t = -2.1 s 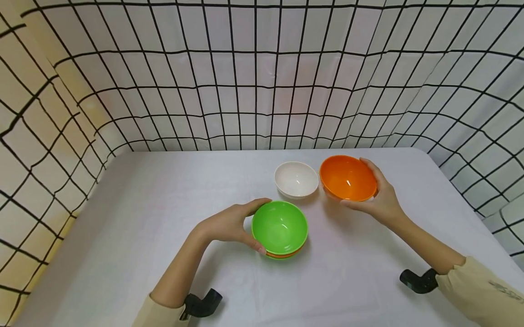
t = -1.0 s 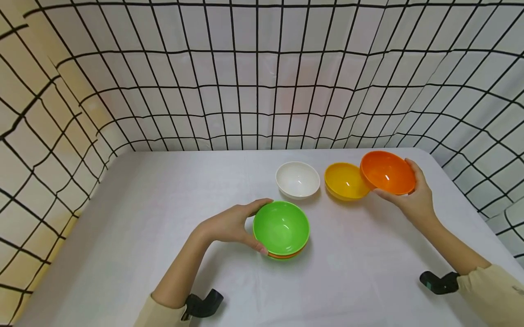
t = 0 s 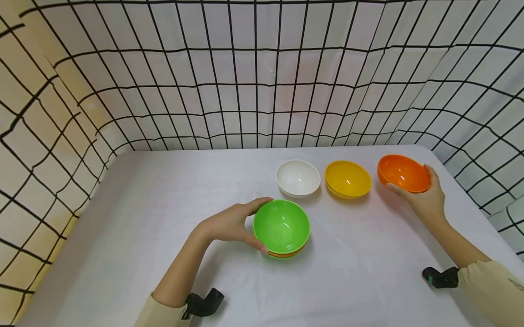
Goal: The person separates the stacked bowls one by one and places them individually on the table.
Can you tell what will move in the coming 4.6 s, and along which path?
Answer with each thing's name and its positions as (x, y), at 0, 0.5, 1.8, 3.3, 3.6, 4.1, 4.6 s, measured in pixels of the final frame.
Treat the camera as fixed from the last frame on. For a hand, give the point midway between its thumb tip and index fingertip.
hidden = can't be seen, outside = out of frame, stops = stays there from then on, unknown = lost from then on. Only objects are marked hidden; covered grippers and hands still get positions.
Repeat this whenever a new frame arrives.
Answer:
right hand: (412, 174) (413, 177) (418, 179) (398, 164) (376, 171) (346, 185) (316, 203)

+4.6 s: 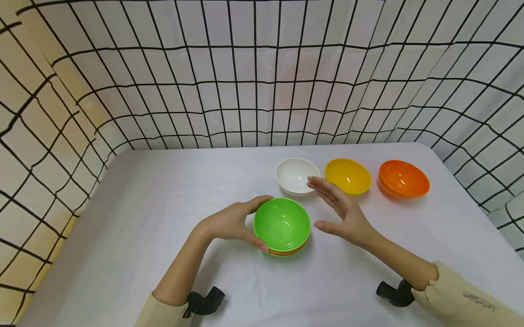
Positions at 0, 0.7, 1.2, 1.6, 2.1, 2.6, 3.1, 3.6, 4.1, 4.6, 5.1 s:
green bowl: (282, 224) (282, 224) (282, 224) (281, 224) (281, 224) (282, 225) (282, 225) (283, 224) (290, 219) (301, 212) (314, 209)
right hand: (316, 201) (291, 221) (289, 224) (289, 225) (289, 225) (289, 225) (289, 225) (291, 225) (297, 219) (308, 212) (323, 210)

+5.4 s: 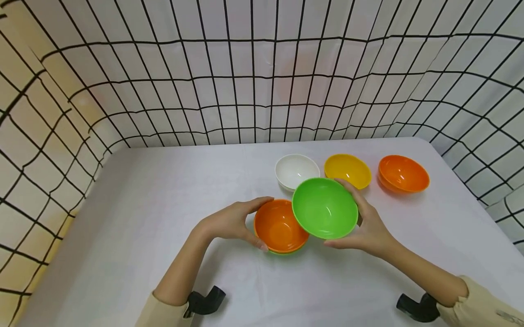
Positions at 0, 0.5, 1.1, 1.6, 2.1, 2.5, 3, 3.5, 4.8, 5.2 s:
green bowl: (325, 208) (349, 210) (365, 212) (365, 212) (364, 213) (365, 213) (365, 215) (370, 215) stops
right hand: (333, 210) (357, 212) (372, 215) (371, 215) (371, 215) (372, 215) (371, 218) (375, 214) (353, 198) (315, 212)

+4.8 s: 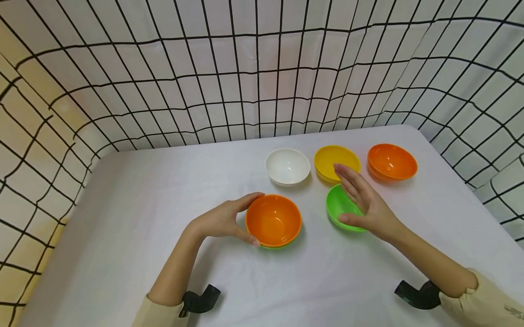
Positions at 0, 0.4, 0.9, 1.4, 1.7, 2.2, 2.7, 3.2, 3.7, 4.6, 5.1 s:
orange bowl: (273, 221) (273, 221) (273, 221) (274, 221) (273, 221) (274, 221) (274, 221) (275, 219) (284, 212) (312, 192) (354, 185)
green bowl: (274, 248) (274, 249) (273, 249) (271, 249) (270, 249) (269, 249) (268, 248) (267, 247) (262, 237) (273, 223) (273, 222)
right hand: (340, 190) (304, 206) (287, 217) (283, 219) (283, 219) (281, 220) (280, 220) (281, 219) (290, 213) (321, 192) (361, 187)

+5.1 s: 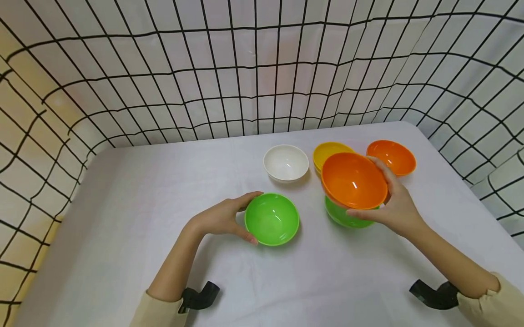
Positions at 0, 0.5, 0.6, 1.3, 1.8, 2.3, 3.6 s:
orange bowl: (354, 182) (389, 177) (392, 176) (423, 190) (423, 200) (420, 202) (419, 204)
green bowl: (272, 219) (272, 219) (272, 219) (272, 219) (272, 219) (272, 218) (286, 218)
left hand: (265, 217) (266, 217) (266, 217) (265, 217) (265, 217) (265, 217) (276, 215)
right hand: (360, 183) (392, 180) (396, 179) (431, 194) (430, 200) (429, 203) (438, 203)

